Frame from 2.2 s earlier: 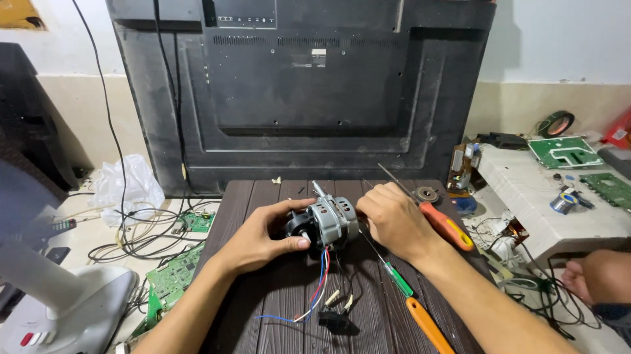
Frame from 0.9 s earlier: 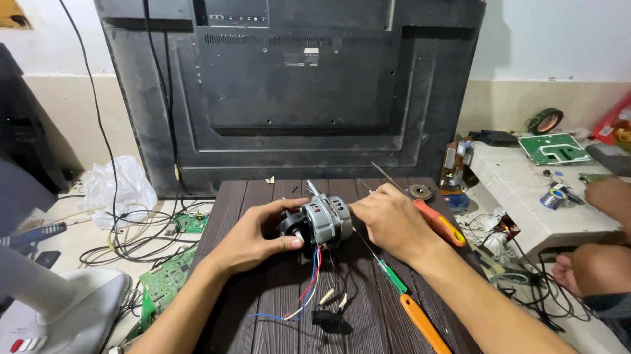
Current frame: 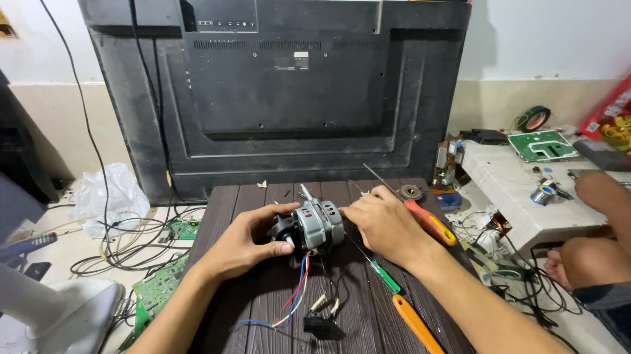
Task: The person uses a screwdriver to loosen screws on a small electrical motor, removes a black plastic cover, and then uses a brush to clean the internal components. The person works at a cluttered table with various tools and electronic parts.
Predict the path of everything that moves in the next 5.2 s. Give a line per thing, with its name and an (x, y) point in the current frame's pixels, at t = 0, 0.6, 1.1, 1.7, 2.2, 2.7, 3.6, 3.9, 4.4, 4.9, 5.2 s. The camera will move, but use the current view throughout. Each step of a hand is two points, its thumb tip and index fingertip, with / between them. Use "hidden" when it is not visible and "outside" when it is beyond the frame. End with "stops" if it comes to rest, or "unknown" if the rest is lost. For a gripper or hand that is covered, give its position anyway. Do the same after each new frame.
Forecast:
left hand: (296, 249)/(299, 204) (295, 249)/(298, 205) (290, 250)/(297, 208) (275, 246)/(301, 209) (282, 238)/(301, 206) (303, 233)/(306, 206) (310, 238)/(317, 223) (313, 240)/(314, 227) (304, 237)/(298, 200) (279, 214)/(288, 200) (280, 214)/(289, 200)
right hand: (359, 219)/(347, 216) (359, 222)/(358, 220) (356, 223)/(358, 221) (350, 231)/(352, 228) (351, 229)/(352, 225) (348, 230)/(352, 226) (348, 233)/(350, 225) (349, 234)/(349, 224) (350, 233)/(346, 222) (339, 248)/(341, 235) (339, 242)/(341, 233)

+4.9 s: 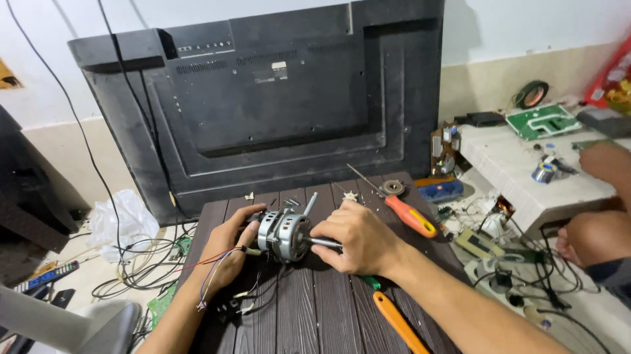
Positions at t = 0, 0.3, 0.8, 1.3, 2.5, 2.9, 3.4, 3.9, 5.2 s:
small silver electric motor with wires: (281, 235) (282, 234) (292, 234) (291, 235) (294, 228) (290, 229) (282, 228) (292, 226) (291, 224)
orange-handled paintbrush: (405, 327) (405, 327) (405, 327) (405, 327) (405, 327) (342, 198) (294, 193) (326, 185) (338, 197)
left hand: (256, 224)/(267, 209) (258, 224)/(267, 209) (273, 237)/(270, 223) (271, 236)/(269, 222) (300, 249)/(266, 222) (298, 252)/(271, 216) (297, 252)/(271, 213) (294, 247)/(275, 208) (291, 249)/(285, 211)
right hand: (314, 250)/(315, 238) (314, 245)/(316, 236) (330, 224)/(325, 222) (331, 227)/(327, 225) outside/(446, 350) (326, 209)/(328, 203) (280, 201)/(278, 197) (309, 188)/(310, 196) (320, 196)/(322, 202)

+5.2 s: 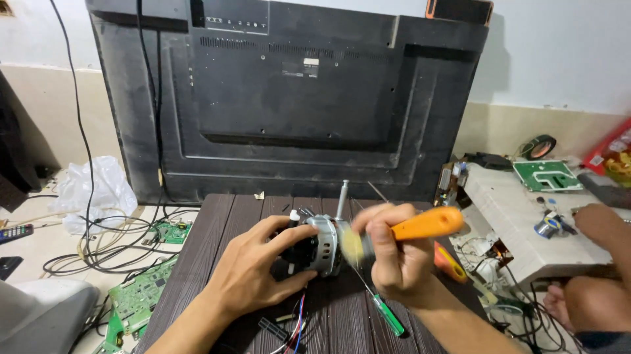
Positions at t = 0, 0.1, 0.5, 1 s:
orange-handled paintbrush: (399, 231) (396, 232) (374, 232) (367, 242)
left hand: (313, 273)/(315, 229) (312, 272)/(316, 229) (320, 273)/(316, 229) (322, 290)/(308, 238)
right hand: (379, 226)/(374, 232) (371, 228)/(363, 230) (361, 231)/(350, 249) (352, 232)/(369, 240)

